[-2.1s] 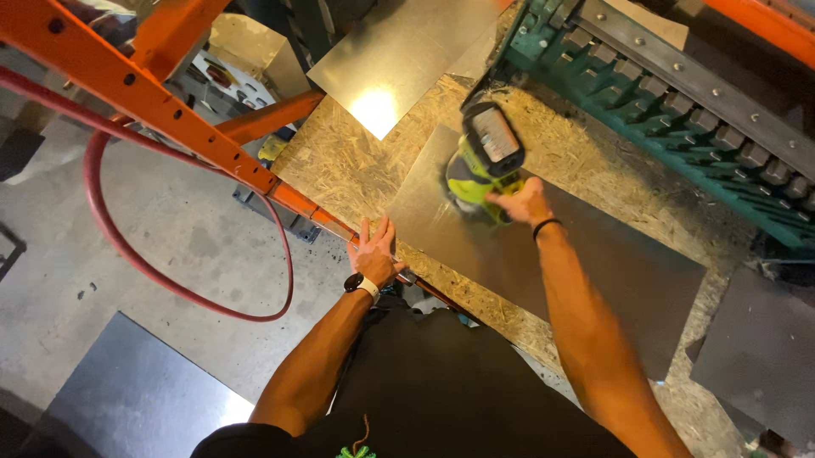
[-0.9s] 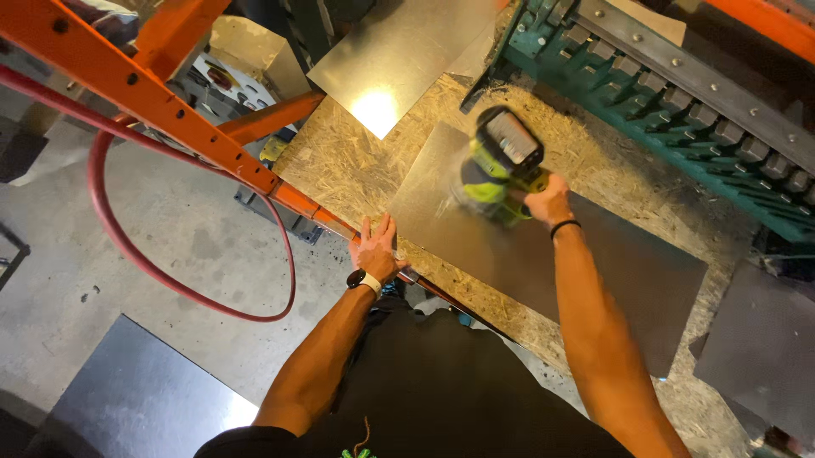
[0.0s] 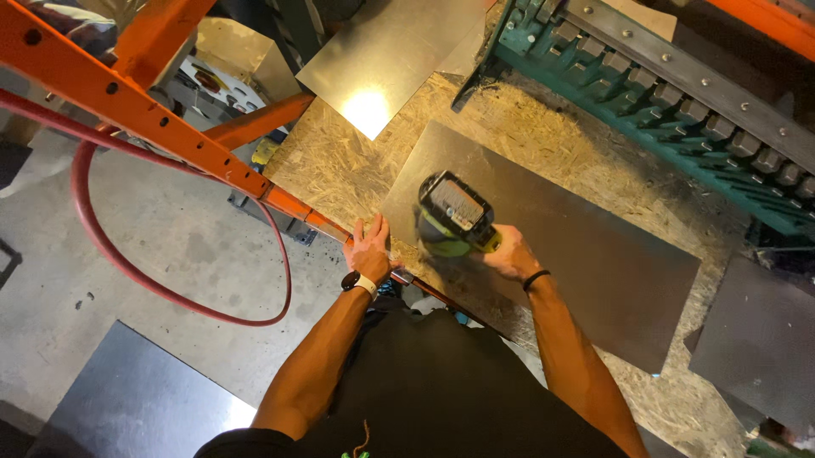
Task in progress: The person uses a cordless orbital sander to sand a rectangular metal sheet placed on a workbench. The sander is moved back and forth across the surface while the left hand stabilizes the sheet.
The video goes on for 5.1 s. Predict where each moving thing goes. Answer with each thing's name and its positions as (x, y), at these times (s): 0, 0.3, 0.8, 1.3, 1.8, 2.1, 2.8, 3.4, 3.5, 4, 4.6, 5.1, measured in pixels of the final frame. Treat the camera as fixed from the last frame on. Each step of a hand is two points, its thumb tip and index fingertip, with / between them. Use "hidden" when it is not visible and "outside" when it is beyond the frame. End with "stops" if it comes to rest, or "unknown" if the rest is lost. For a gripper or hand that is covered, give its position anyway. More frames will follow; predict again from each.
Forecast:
lime green cordless orbital sander: (453, 218) (445, 225) (478, 167) (521, 154) (516, 200) (477, 217) (474, 189) (517, 155) (521, 163) (514, 214) (452, 220) (483, 159)
right hand: (466, 257)/(477, 246) (482, 252)/(477, 225) (514, 197)/(515, 161) (520, 193)/(536, 186) (524, 241)/(540, 237) (502, 257)/(510, 241) (500, 217)/(500, 196) (516, 183)/(527, 193) (521, 195)/(533, 205) (532, 253)/(543, 245) (475, 255)/(478, 238) (488, 184)/(502, 183)

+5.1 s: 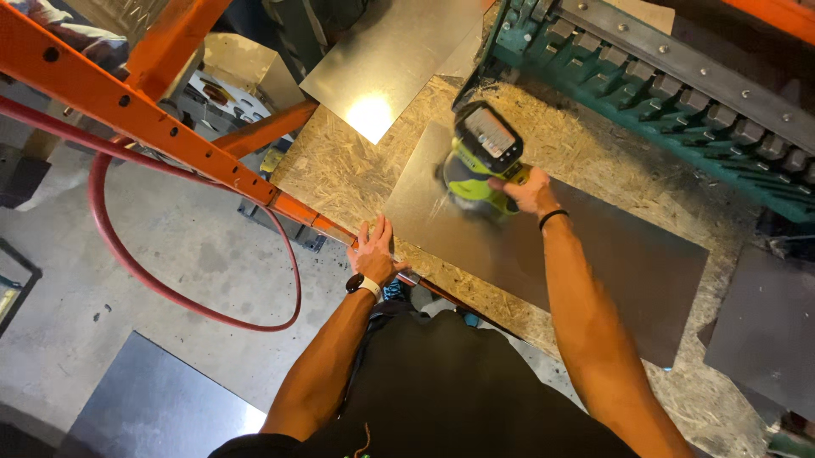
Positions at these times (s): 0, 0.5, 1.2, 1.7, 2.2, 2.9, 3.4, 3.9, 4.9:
lime green cordless orbital sander: (483, 159) (503, 183) (475, 211) (522, 157) (499, 219) (473, 195) (532, 159) (528, 209) (483, 201)
right hand: (488, 183)/(503, 181) (502, 217)/(521, 223) (490, 246)/(494, 232) (512, 183)/(521, 202) (505, 254)/(528, 253) (499, 229)/(498, 209) (525, 189)/(536, 208) (526, 240)/(542, 249) (511, 238)/(510, 213)

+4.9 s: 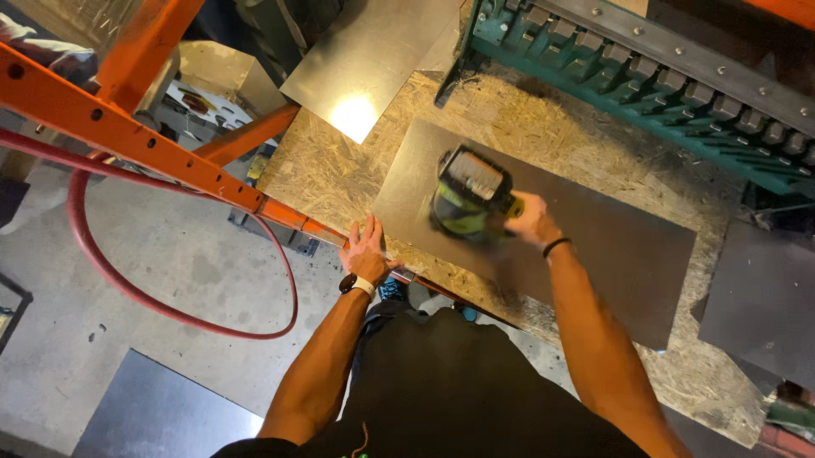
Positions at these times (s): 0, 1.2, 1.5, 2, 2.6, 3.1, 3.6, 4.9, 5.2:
lime green cordless orbital sander: (470, 195) (547, 223) (516, 242) (461, 226) (510, 160) (541, 193) (529, 234) (545, 165) (541, 203)
right hand: (500, 230)/(497, 205) (537, 259)/(554, 256) (529, 285)/(546, 271) (498, 258)/(492, 233) (516, 188)/(531, 197) (531, 226)/(546, 238) (541, 277)/(555, 263) (539, 197)/(552, 218) (529, 249)/(555, 245)

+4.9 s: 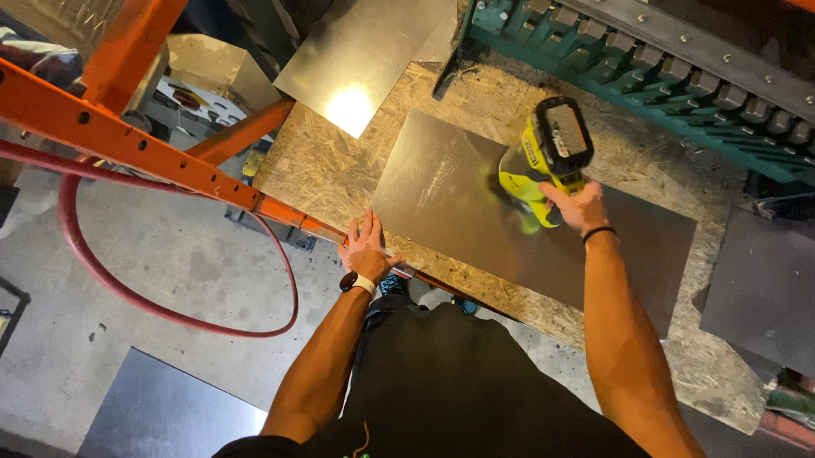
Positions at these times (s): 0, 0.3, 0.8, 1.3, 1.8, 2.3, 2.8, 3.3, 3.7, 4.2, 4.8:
lime green cordless orbital sander: (546, 158) (542, 197) (524, 257) (552, 187) (589, 175) (558, 251) (535, 220) (593, 170) (618, 213) (581, 264) (496, 238)
right hand: (541, 191)/(554, 212) (531, 243)/(557, 239) (538, 298)/(549, 281) (553, 221)/(573, 209) (569, 205)/(585, 217) (555, 295)/(576, 282) (556, 258)/(564, 235) (595, 219)/(613, 224) (600, 254)/(607, 242) (578, 315)/(584, 302) (513, 284)/(523, 259)

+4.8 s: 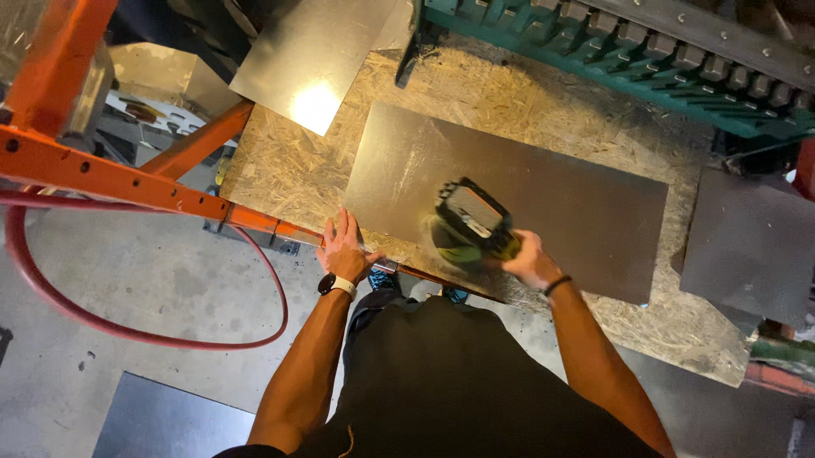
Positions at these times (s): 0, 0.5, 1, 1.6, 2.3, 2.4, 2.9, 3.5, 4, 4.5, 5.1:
lime green cordless orbital sander: (471, 225) (403, 164) (381, 112) (399, 115) (366, 169) (358, 176) (345, 189) (344, 193) (362, 151) (385, 111) (391, 122)
left hand: (383, 256)/(351, 214) (382, 255)/(352, 216) (381, 255)/(352, 219) (381, 256)/(353, 218) (388, 278)/(365, 248) (408, 286)/(390, 252) (410, 286)/(405, 248) (405, 281)/(407, 246) (409, 261)/(410, 251) (419, 263)/(424, 236) (427, 275)/(426, 239)
right hand: (491, 269)/(500, 243) (438, 191)/(434, 175) (400, 146)/(410, 140) (406, 153)/(423, 153) (385, 208)/(392, 197) (378, 213)/(386, 201) (370, 223)/(378, 210) (375, 218)/(378, 199) (388, 178)/(397, 145) (407, 141)/(416, 124) (412, 155)/(423, 147)

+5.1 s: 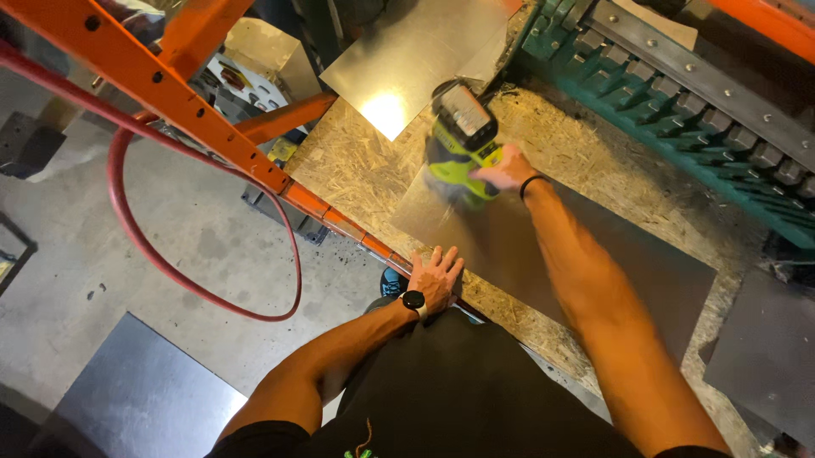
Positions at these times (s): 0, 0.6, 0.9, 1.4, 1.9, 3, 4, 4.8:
lime green cordless orbital sander: (462, 142) (408, 198) (409, 202) (447, 140) (496, 132) (430, 210) (500, 138) (479, 197)
left hand: (452, 296)/(460, 261) (458, 306)/(458, 261) (456, 307)/(455, 264) (458, 296)/(461, 257) (456, 295)/(460, 256) (370, 225)/(381, 206) (388, 238)/(389, 214) (385, 240)/(391, 212)
right hand: (474, 177)/(484, 173) (432, 229)/(443, 214) (440, 227)/(441, 193) (465, 168)/(475, 141) (506, 171)/(514, 163) (456, 248)/(463, 234) (503, 173)/(519, 166) (487, 242)/(501, 229)

